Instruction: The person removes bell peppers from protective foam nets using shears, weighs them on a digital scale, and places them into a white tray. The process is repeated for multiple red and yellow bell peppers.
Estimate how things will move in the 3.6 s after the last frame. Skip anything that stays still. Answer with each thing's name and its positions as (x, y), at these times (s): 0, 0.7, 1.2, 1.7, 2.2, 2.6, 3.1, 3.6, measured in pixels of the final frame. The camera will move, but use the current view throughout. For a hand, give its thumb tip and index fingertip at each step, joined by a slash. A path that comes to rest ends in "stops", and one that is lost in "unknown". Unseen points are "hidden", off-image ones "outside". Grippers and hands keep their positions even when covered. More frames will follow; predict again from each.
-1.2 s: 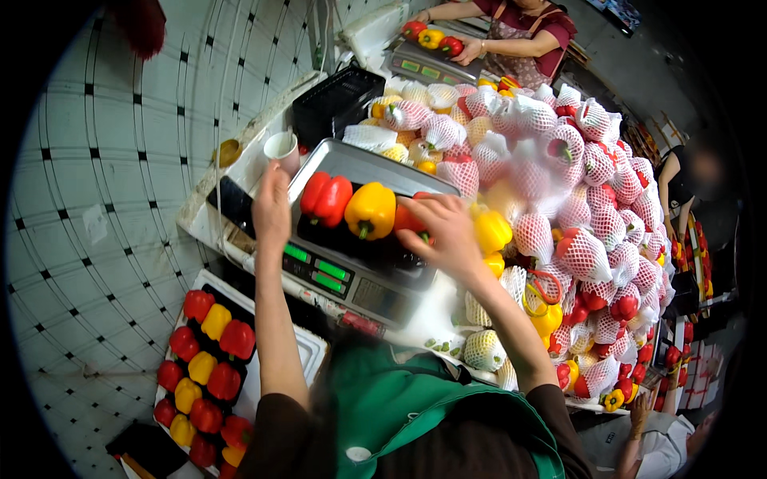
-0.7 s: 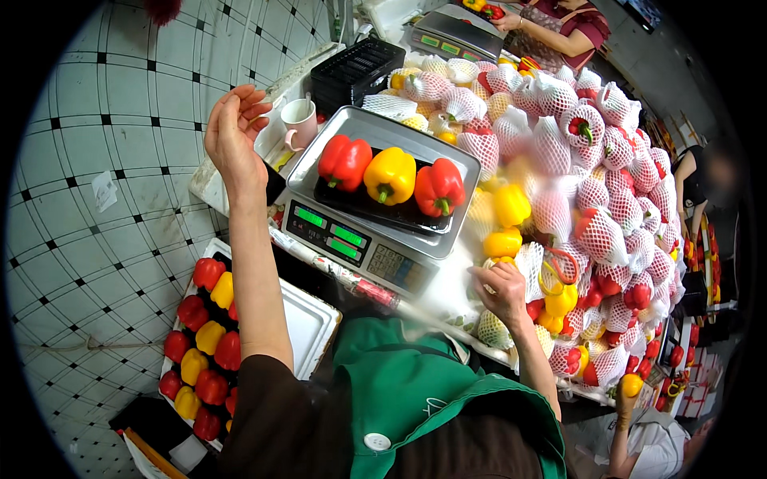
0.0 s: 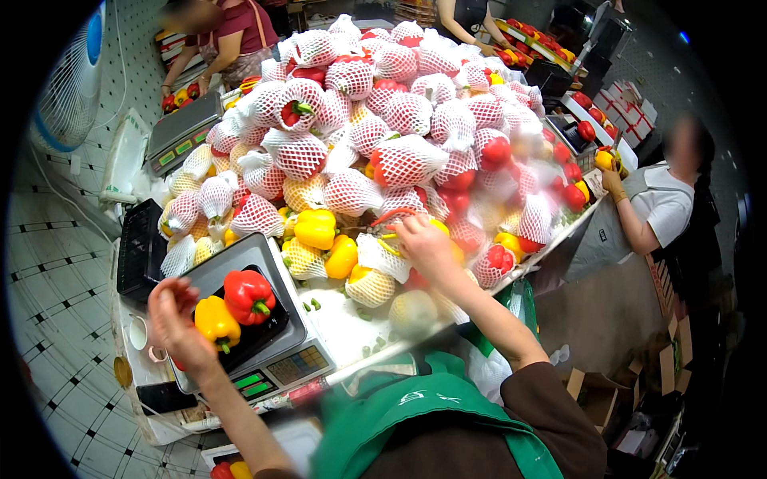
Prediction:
red bell pepper: (404, 162) (403, 161) (373, 174) (422, 226) (436, 239) (404, 248) (367, 256) (374, 250)
white foam net: (410, 160) (407, 160) (353, 165) (365, 166) (351, 157) stops
shears with yellow and red handles: (397, 229) (461, 229) (485, 219) (478, 205) (492, 205) (468, 236) (432, 261) (426, 269)
left hand: (163, 291)/(172, 277) (404, 195)/(408, 152) (350, 153)/(355, 150) (371, 137)/(366, 138) (396, 221)/(438, 239) (379, 253)/(393, 233) (350, 271)/(355, 247) (359, 264)/(358, 242)
right hand: (401, 240)/(401, 231) (458, 252)/(463, 234) (448, 234)/(456, 213) (453, 227)/(438, 209) (477, 241)/(442, 211) (445, 254)/(446, 227) (421, 284)/(428, 257) (413, 287)/(428, 276)

